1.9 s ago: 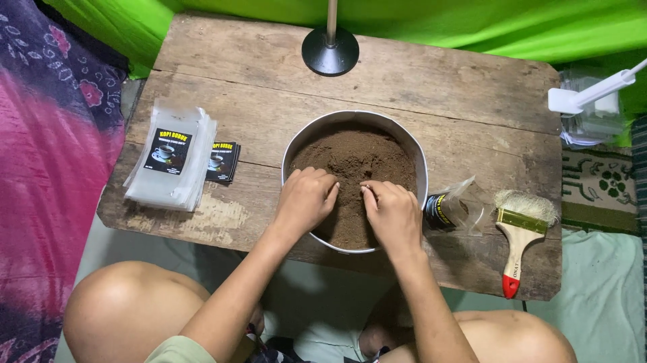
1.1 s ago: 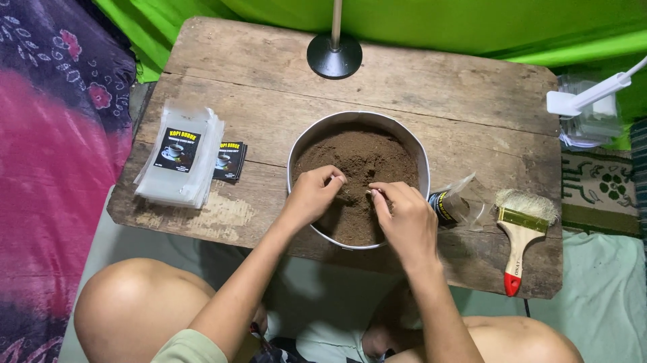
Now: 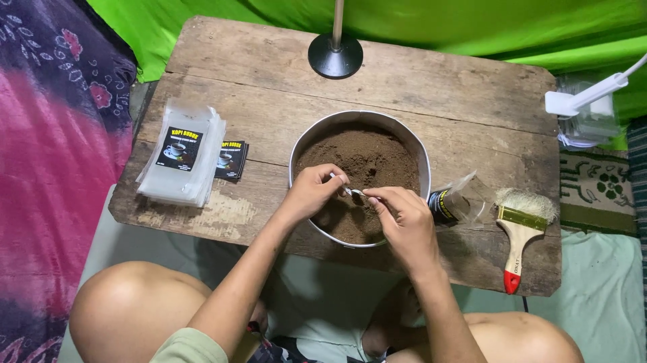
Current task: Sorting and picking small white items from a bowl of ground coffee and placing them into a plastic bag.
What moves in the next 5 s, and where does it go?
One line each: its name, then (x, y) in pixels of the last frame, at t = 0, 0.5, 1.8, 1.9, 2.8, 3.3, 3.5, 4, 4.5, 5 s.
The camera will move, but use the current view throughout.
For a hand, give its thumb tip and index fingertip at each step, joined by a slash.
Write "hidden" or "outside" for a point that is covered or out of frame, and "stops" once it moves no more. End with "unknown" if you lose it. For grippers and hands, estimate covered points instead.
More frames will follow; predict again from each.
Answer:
small metal spoon: (346, 189) (346, 186) (347, 186) (347, 186) (346, 188) (347, 190) (347, 189) (343, 177) (371, 161) (438, 183)
small metal spoon: (365, 195) (372, 192) (377, 194) (377, 194) (378, 199) (375, 193) (377, 191) (375, 198) stops
open labeled plastic bag of coffee: (454, 203) (454, 203) (454, 203) (454, 203) (454, 203) (454, 203) (454, 203) (454, 203) (454, 203) (437, 197)
left hand: (342, 180)/(348, 184) (341, 176)/(347, 180) (341, 175)/(347, 179) (342, 176)/(347, 180) (341, 177)/(346, 181) (342, 179)/(347, 182) (341, 177)/(347, 181) (336, 166)/(342, 168) (362, 148)/(369, 153) (427, 181)/(435, 177)
right hand: (372, 200)/(364, 195) (383, 196)/(375, 194) (389, 193)/(380, 189) (388, 192)/(380, 188) (387, 195)/(381, 189) (388, 193)/(379, 187) (390, 193)/(381, 186) (372, 205)/(381, 174) (429, 205)/(518, 178) (412, 201)/(441, 169)

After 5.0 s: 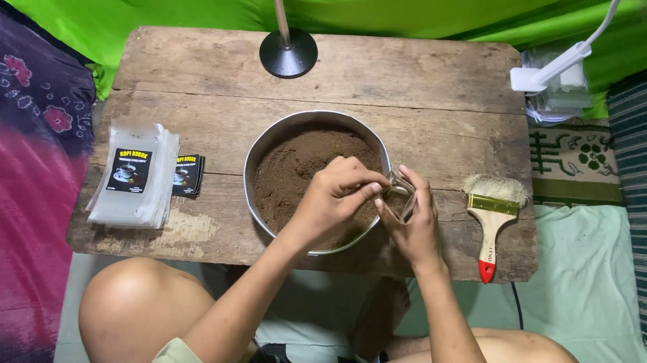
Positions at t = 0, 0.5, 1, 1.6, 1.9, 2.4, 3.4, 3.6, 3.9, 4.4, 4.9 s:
small metal spoon: (389, 189) (315, 173) (305, 195) (297, 173) hidden hidden hidden hidden hidden hidden hidden
small metal spoon: (332, 207) (332, 207) (332, 207) (329, 182) (325, 186) (319, 194) hidden hidden hidden hidden (318, 192)
open labeled plastic bag of coffee: (400, 198) (415, 201) (410, 204) stops
left hand: (378, 187)/(386, 182) (306, 166)/(313, 168) (306, 196)/(306, 190) (298, 180)/(301, 174) (303, 185)/(305, 183) (300, 184)/(301, 185) (300, 192)/(306, 190) (302, 207)/(307, 201) (294, 226)/(298, 223) (298, 227)/(300, 227) (300, 195)/(301, 194)
right hand: (375, 205)/(401, 169) (386, 207)/(429, 173) (378, 227)/(385, 214) (335, 185)/(329, 176) (326, 192)/(325, 179) (321, 194)/(320, 193) (325, 187)/(324, 186) (325, 202)/(322, 200) (329, 225)/(326, 218) (330, 225)/(323, 217) (325, 198)/(318, 190)

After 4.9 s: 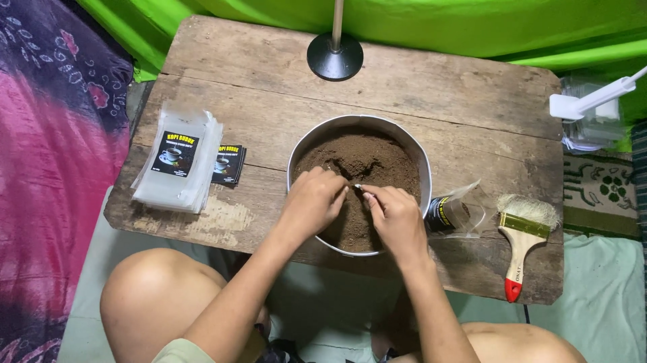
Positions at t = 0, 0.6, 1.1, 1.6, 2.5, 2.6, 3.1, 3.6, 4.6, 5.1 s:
small metal spoon: hidden hidden hidden hidden (348, 213) (349, 207) (340, 167) (340, 175) (339, 186) (340, 187)
small metal spoon: (362, 190) (361, 154) (359, 169) (360, 200) (363, 216) (361, 208) (371, 170) (367, 179) (366, 195) (364, 197)
left hand: (344, 191)/(344, 190) (346, 155)/(348, 151) (343, 178)/(345, 174) (342, 206)/(341, 202) (339, 217)/(337, 218) (341, 210)/(337, 212) (335, 163)/(338, 161) (336, 171)/(343, 174) (333, 175)/(341, 176) (333, 176)/(342, 175)
right hand: (368, 196)/(362, 188) (365, 164)/(361, 157) (362, 181)/(356, 176) (365, 207)/(361, 203) (371, 214)/(366, 209) (370, 206)/(366, 203) (382, 176)/(373, 170) (377, 184)/(370, 179) (379, 203)/(370, 197) (377, 199)/(368, 196)

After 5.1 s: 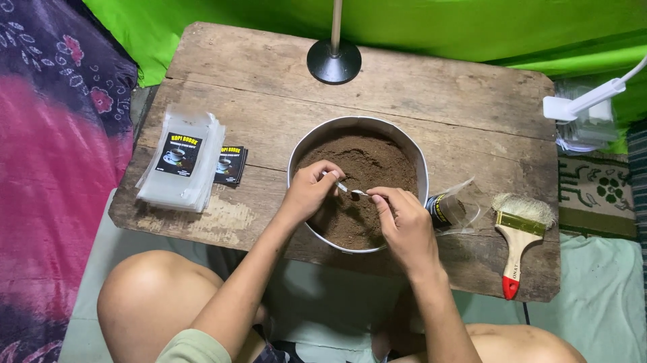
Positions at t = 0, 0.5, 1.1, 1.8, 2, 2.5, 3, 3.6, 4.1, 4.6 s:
small metal spoon: (342, 187) (343, 187) (342, 186) (343, 189) (342, 186) (341, 180) (369, 176) (436, 198) (386, 174) (338, 192)
open labeled plastic bag of coffee: (452, 209) (452, 209) (452, 209) (452, 209) (452, 209) (452, 209) (452, 209) (431, 207) (447, 209) (451, 207)
left hand: (335, 176)/(344, 175) (337, 177)/(346, 176) (336, 175)/(344, 173) (338, 178)/(345, 178) (336, 175)/(344, 173) (333, 170)/(342, 169) (361, 165)/(372, 165) (423, 205)/(433, 201) (374, 172)/(384, 175) (333, 195)/(335, 191)
right hand: (377, 197)/(369, 195) (374, 197)/(367, 195) (385, 196)/(377, 197) (384, 193)/(376, 192) (381, 197)/(376, 196) (374, 210)/(374, 187) (434, 209)/(512, 183) (404, 213)/(433, 177) (424, 212)/(468, 184) (439, 212)/(511, 178)

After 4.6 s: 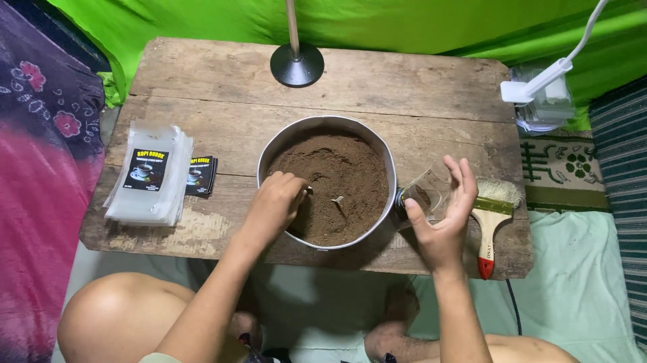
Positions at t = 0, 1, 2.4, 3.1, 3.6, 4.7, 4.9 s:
small metal spoon: (339, 203) (339, 203) (339, 203) (338, 149) (335, 193) (336, 183) (341, 162)
left hand: (304, 192)/(306, 189) (309, 182)/(307, 178) (314, 192)/(310, 193) (305, 150)/(308, 146) (312, 191)/(315, 186) (313, 189)/(312, 191) (309, 172)/(310, 172)
right hand: (404, 199)/(467, 160) (393, 200)/(408, 186) (339, 211)/(338, 177) (342, 161)/(337, 152) (341, 194)/(335, 191) (340, 188)/(334, 181) (346, 175)/(340, 164)

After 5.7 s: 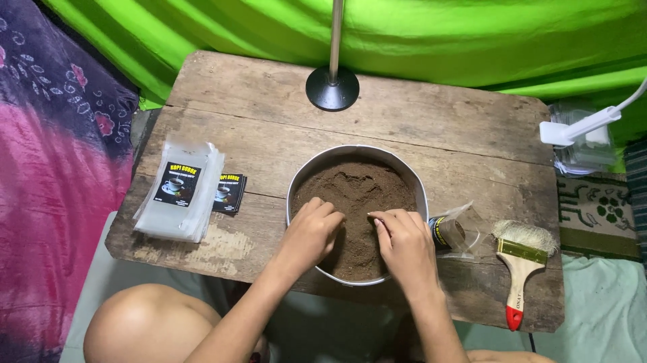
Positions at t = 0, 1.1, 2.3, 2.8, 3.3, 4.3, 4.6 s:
left hand: (337, 225)/(336, 227) (341, 199)/(344, 202) (337, 204)/(338, 204) (333, 195)/(339, 198) stops

